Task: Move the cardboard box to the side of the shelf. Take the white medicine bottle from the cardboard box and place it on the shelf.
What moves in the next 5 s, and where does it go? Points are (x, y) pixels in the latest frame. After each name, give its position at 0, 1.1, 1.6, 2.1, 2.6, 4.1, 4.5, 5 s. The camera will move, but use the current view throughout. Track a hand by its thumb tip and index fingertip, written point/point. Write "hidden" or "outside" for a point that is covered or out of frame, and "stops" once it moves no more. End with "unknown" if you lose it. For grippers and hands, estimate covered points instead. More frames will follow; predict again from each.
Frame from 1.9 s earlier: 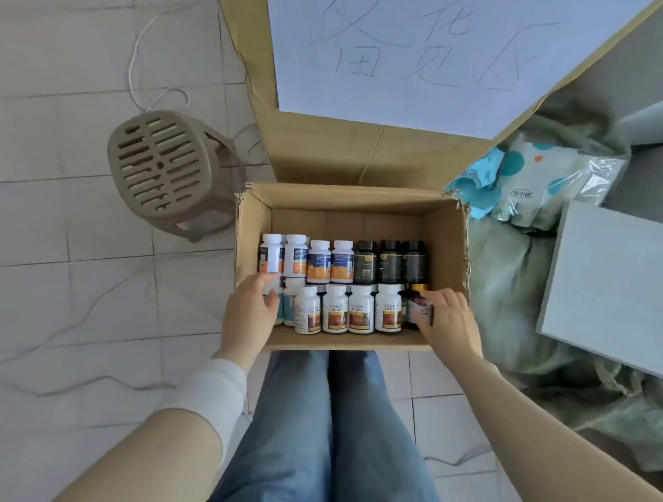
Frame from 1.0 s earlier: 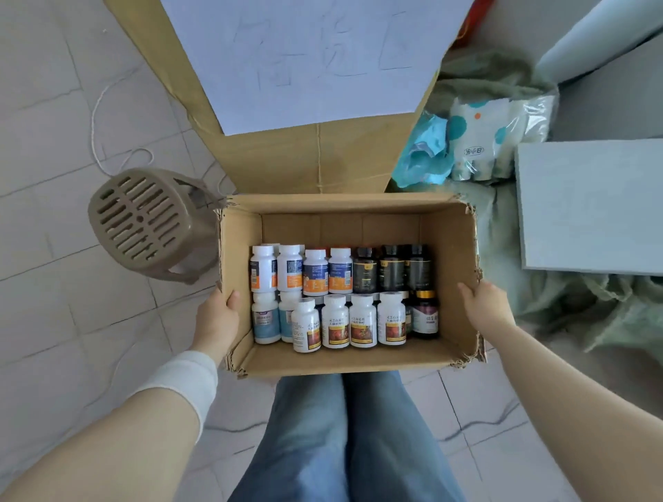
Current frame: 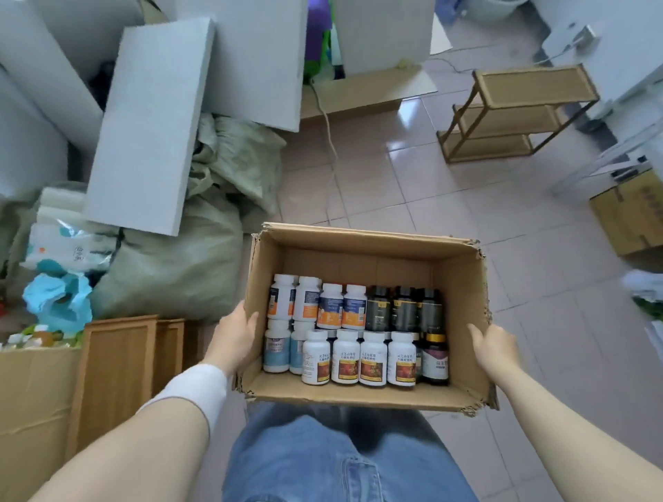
open cardboard box: (365, 316) (603, 115) (624, 53) (591, 42) (570, 40) (572, 32) stops
white medicine bottle with brown label: (373, 360) (373, 360) (373, 360) (373, 360) (373, 360) (593, 46) outside outside
white medicine bottle with brown label: (402, 360) (402, 360) (402, 360) (402, 360) (402, 360) (615, 45) outside outside
left hand: (256, 309)/(255, 300) (526, 73)/(518, 80) (553, 33)/(545, 40) (534, 38)/(524, 44) (524, 42)/(512, 49) (602, 30)/(588, 35) outside outside
right hand: (472, 323)/(482, 340) outside outside (648, 48)/(654, 61) (617, 38)/(621, 48) (616, 37)/(616, 45) outside outside

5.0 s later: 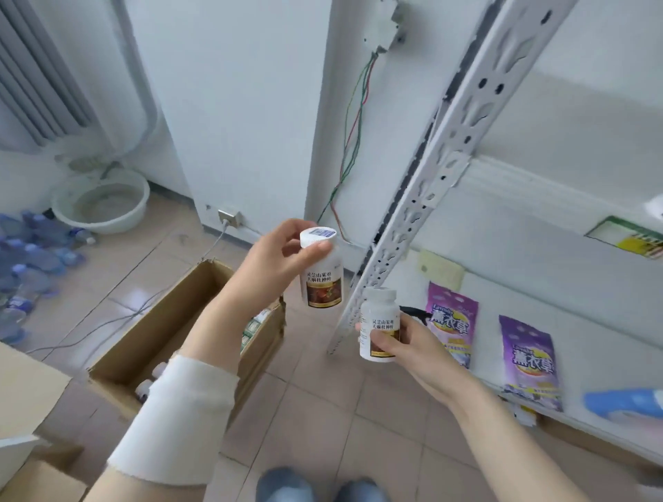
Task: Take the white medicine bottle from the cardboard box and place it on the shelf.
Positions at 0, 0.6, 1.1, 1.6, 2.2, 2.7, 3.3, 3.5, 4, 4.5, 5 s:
white medicine bottle with brown label: (321, 269) outside outside (635, 75) stops
white medicine bottle with brown label: (379, 325) outside outside (646, 101) (634, 102) (644, 95) stops
white medicine bottle with brown label: (279, 484) (279, 484) (279, 484) (279, 484) (279, 484) (279, 484) (279, 484) (279, 484) (279, 484) (279, 484) (206, 384)
left hand: (326, 240)/(326, 233) outside outside (660, 63)/(655, 56) (659, 66)/(642, 51) (650, 40)/(653, 8) (474, 150)/(502, 113) (286, 247)/(293, 223) (164, 361)/(161, 352) (197, 371)/(184, 385) (197, 369)/(191, 383)
right hand: (366, 337)/(367, 322) outside outside (634, 112)/(645, 91) (625, 113)/(631, 92) outside (617, 137)/(612, 90) (407, 215)/(394, 177) (242, 326)/(236, 311) (217, 362)/(225, 349) (220, 365)/(225, 351)

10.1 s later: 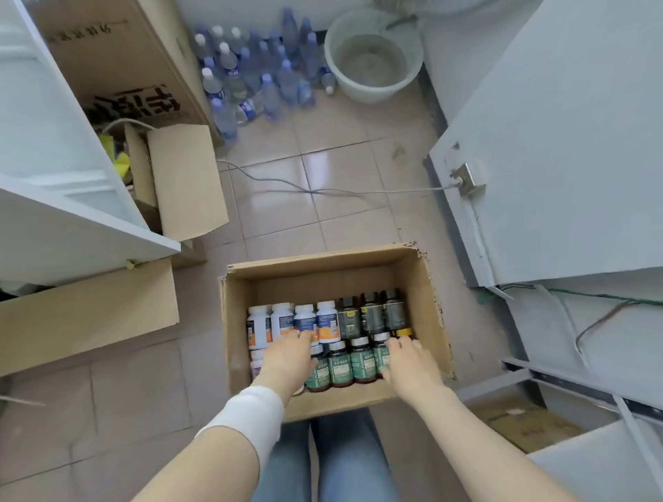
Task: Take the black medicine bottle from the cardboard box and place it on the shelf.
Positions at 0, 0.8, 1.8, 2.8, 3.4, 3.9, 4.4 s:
black medicine bottle: (349, 318) (351, 315) outside hidden hidden hidden hidden
black medicine bottle: (372, 314) (374, 311) outside hidden hidden hidden hidden
left hand: (316, 352)/(310, 332) (356, 300)/(349, 290) outside unknown
right hand: (380, 360)/(387, 337) (371, 318)/(368, 289) outside unknown

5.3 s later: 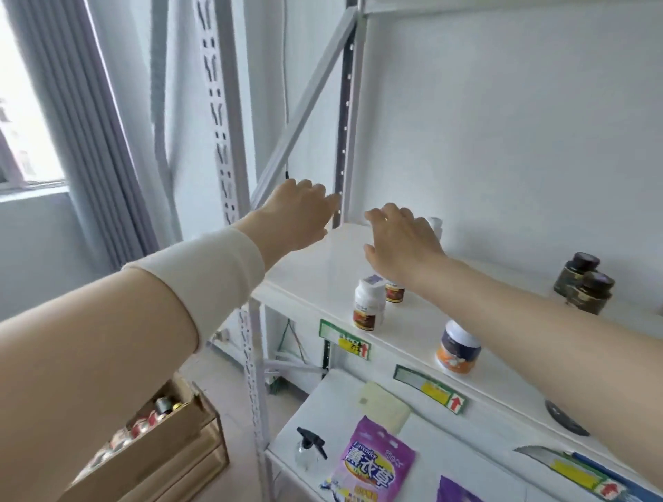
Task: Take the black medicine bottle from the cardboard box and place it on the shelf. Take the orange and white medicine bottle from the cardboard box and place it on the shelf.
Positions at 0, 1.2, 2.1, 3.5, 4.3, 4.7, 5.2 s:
orange, blue and white medicine bottle: (92, 444) (92, 444) (91, 414) (327, 271) (492, 237) (496, 247) (497, 247)
orange, blue and white medicine bottle: (114, 434) (114, 434) (123, 405) (385, 309) (503, 266) (498, 278) (496, 274)
left hand: (327, 220)/(333, 195) (61, 438)/(53, 439) (82, 400)/(86, 399) (352, 244)/(361, 263) (513, 235)/(507, 227) (514, 249)/(507, 240) (522, 238)/(515, 225)
right hand: (367, 237)/(369, 215) (100, 420)/(113, 412) (108, 407)/(125, 401) (360, 302)/(383, 293) (482, 270)/(501, 259) (483, 279)/(497, 270) (482, 274)/(502, 268)

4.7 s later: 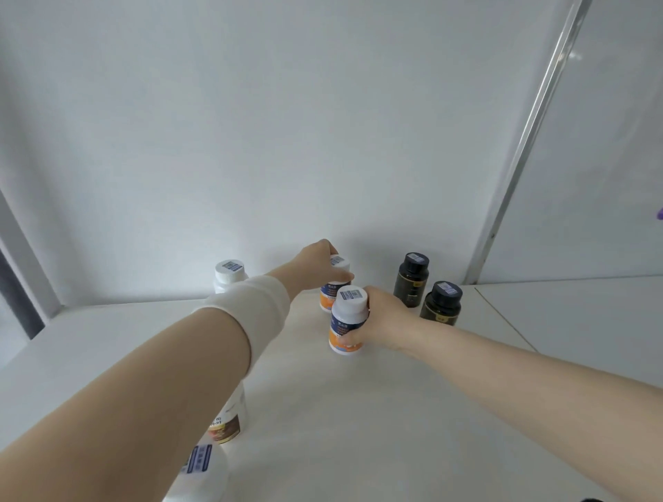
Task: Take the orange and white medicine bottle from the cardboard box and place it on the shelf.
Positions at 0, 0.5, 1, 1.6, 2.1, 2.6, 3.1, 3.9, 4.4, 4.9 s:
orange, blue and white medicine bottle: (348, 321) (348, 324) (346, 347) stops
left hand: (351, 276)/(336, 260) (358, 261)/(339, 240) (148, 304)/(129, 232) unknown
right hand: (336, 340)/(343, 311) (336, 341)/(351, 311) (293, 340)/(286, 269) unknown

